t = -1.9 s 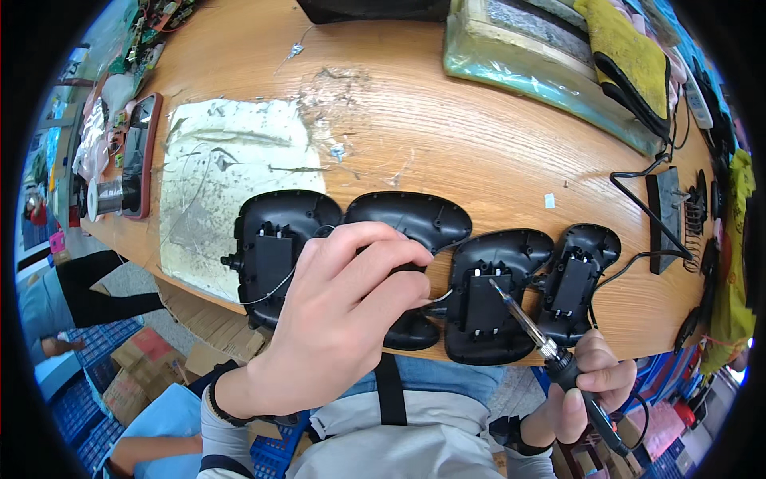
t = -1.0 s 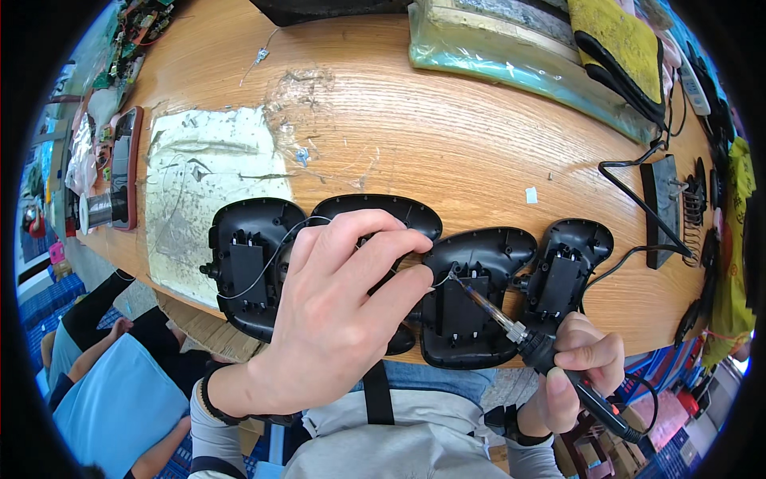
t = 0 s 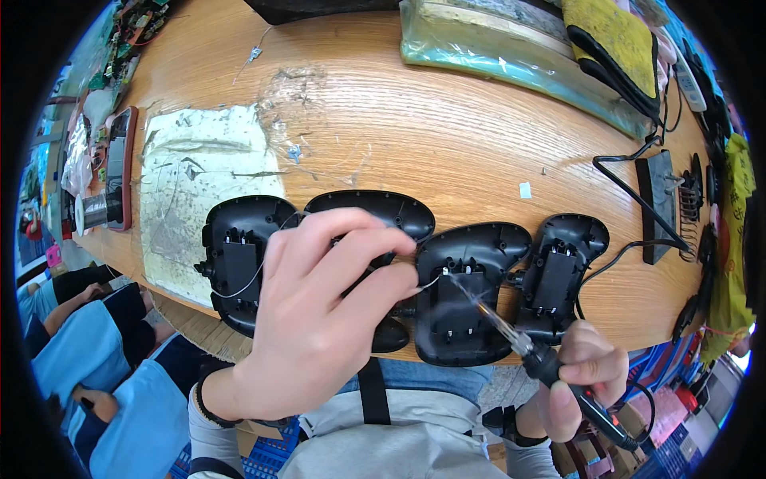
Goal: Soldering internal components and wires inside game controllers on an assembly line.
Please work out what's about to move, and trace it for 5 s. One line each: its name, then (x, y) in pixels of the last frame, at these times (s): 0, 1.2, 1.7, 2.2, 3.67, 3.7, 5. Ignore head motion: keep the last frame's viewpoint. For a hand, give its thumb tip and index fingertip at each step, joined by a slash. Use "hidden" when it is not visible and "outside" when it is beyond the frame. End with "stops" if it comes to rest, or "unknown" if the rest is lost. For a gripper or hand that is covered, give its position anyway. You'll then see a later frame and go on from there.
soldering iron: (542, 363) (536, 390) (535, 390) (573, 393) (607, 320) (606, 320) (591, 374)
strand of solder wire: (281, 228) (314, 265) (313, 265) (312, 249) (416, 188) (415, 189) (420, 238)
left hand: (379, 297)/(391, 289) (419, 339)/(435, 335) (422, 337)/(437, 335) (400, 319)/(419, 313) (511, 249)/(526, 236) (511, 249)/(526, 236) (517, 315)/(532, 307)
right hand: (550, 389)/(572, 372) (544, 412)/(558, 395) (539, 413)/(555, 396) (578, 416)/(592, 399) (627, 339)/(627, 330) (625, 339)/(628, 329) (594, 394)/(604, 381)

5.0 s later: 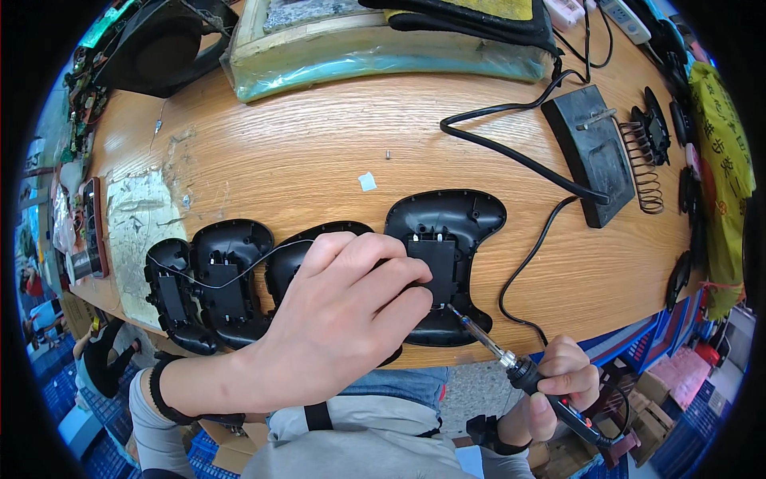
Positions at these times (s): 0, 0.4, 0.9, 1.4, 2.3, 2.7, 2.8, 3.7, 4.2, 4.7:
soldering iron: (524, 375) (521, 376) (516, 377) (519, 377) (515, 376) (516, 374) (520, 375) (554, 374) (565, 383) (527, 342)
strand of solder wire: (268, 253) (266, 253) (265, 251) (253, 264) (254, 262) (254, 264) (243, 270) (292, 83) hidden hidden
left hand: (399, 314)/(410, 305) (393, 312)/(406, 305) (398, 312)/(408, 302) (376, 313)/(381, 303) (378, 307)/(381, 298) (379, 305)/(384, 297) (374, 298)/(378, 289) (241, 101)/(235, 87) (276, 149)/(282, 127) (99, 162)/(89, 154)

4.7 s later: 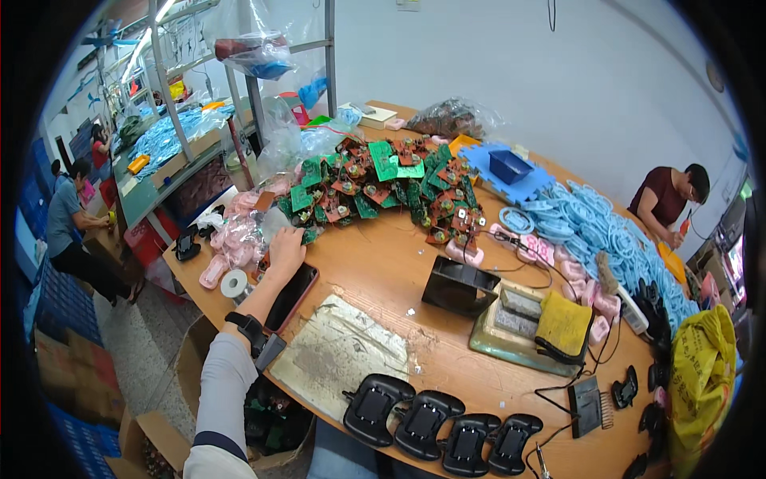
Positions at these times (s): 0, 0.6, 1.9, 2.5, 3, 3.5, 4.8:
soldering iron: (543, 467) (538, 473) (533, 455) (528, 462) (500, 474) (475, 471) (422, 435)
orange circuit board with wires: hidden (311, 353) (338, 378) (348, 380) (349, 379) (342, 377) (343, 372)
left hand: (305, 246)/(303, 229) (300, 329)/(307, 327) (323, 400)/(313, 377) (350, 415)/(342, 403) (349, 384)/(352, 371) (338, 360)/(342, 362) (363, 398)/(365, 391)
right hand: outside outside (543, 472)/(554, 470) (542, 472)/(543, 470) outside/(519, 476) outside/(493, 475) (425, 440)/(447, 439)

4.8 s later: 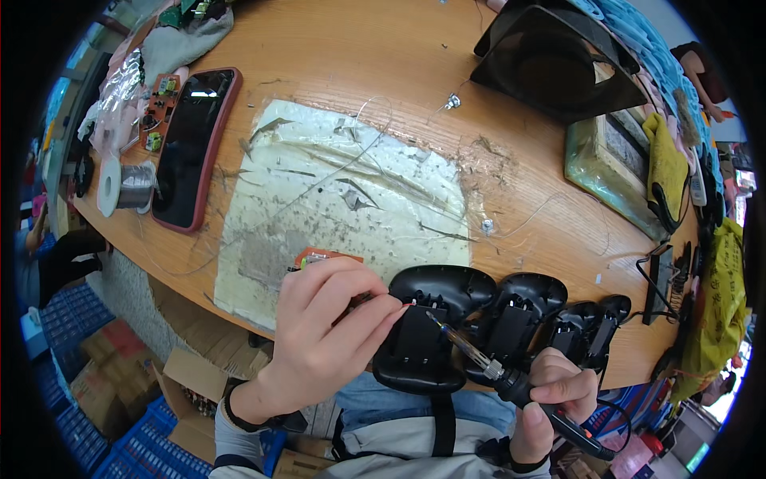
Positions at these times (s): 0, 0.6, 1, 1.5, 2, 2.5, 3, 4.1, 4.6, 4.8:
soldering iron: (512, 386) (497, 376) (494, 370) (494, 372) (517, 394) (527, 400) (536, 403) (537, 410) stops
orange circuit board with wires: (333, 263) (331, 266) (330, 268) (330, 270) (329, 271) (330, 269) (328, 298) stops
left hand: (385, 312)/(388, 305) (381, 318)/(384, 311) (382, 317)/(386, 310) (381, 320)/(386, 312) (379, 320)/(384, 313) (381, 318)/(387, 310) (312, 345)/(310, 327) (337, 330)/(327, 324) (344, 331)/(338, 332) (358, 348)/(354, 342)
right hand: (525, 411)/(550, 387) (506, 405)/(535, 382) (502, 400)/(532, 377) (504, 398)/(532, 378) (513, 426)/(544, 403) (528, 429)/(557, 410) (539, 431)/(564, 412) (547, 435)/(565, 415) stops

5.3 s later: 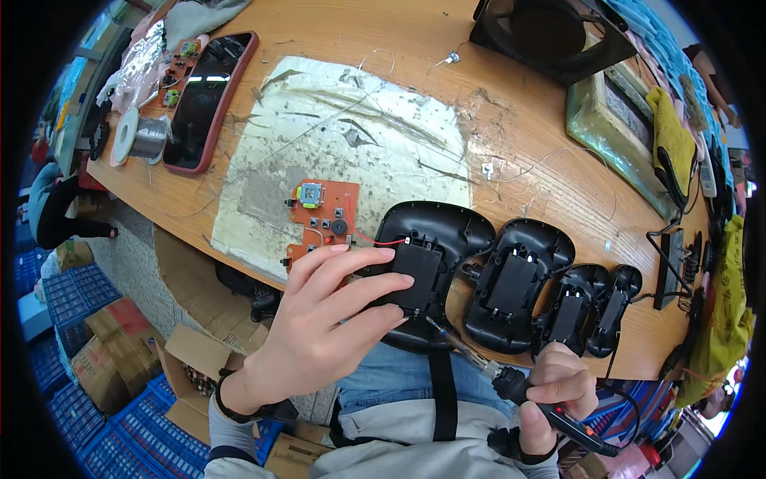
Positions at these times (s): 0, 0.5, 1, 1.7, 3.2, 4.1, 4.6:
soldering iron: (511, 383) (499, 379) (495, 379) (481, 392) (518, 400) (581, 397) (599, 389)
orange circuit board with wires: (323, 224) (327, 222) (327, 221) (326, 219) (327, 218) (281, 205) (281, 205)
right hand: (516, 415)/(541, 392) (503, 401)/(526, 388) (499, 398)/(519, 387) (481, 414)/(496, 410) (513, 421)/(536, 415) (583, 413)/(597, 409) (598, 413)/(613, 402)

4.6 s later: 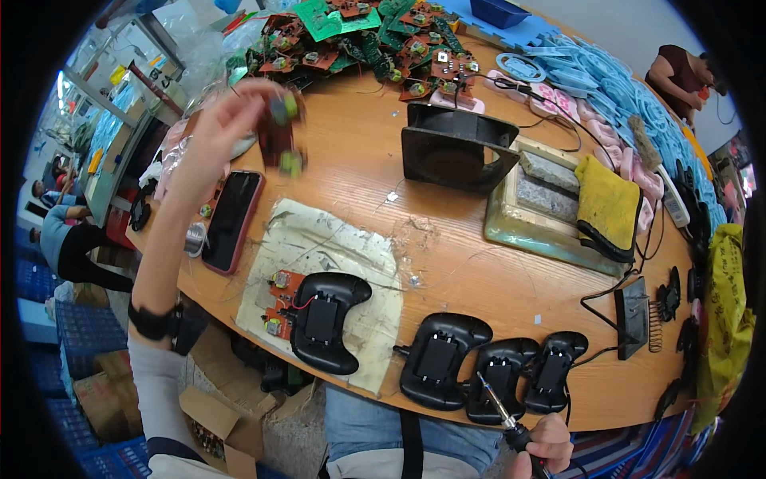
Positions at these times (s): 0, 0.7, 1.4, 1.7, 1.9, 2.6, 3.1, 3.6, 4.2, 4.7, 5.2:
soldering iron: (517, 436) (519, 440) (519, 429) (512, 418) (502, 408) (493, 393) (489, 388) (489, 387) (489, 387) (496, 400) (499, 405)
orange circuit board with wires: (281, 132) (343, 322) (361, 346) hidden hidden hidden hidden hidden hidden hidden hidden
left hand: (264, 111)/(277, 90) (362, 375)/(361, 369) (379, 290)/(379, 263) (402, 346)/(408, 335) (407, 350)/(413, 341) stops
right hand: (518, 456)/(535, 447) (522, 458)/(533, 453) (521, 447)/(537, 439) (517, 436)/(534, 426) (505, 427)/(524, 417) (494, 413)/(517, 399) (491, 406)/(512, 393) (491, 402)/(508, 389) (491, 407)/(511, 393) (500, 419)/(521, 406) (500, 427)/(524, 412)

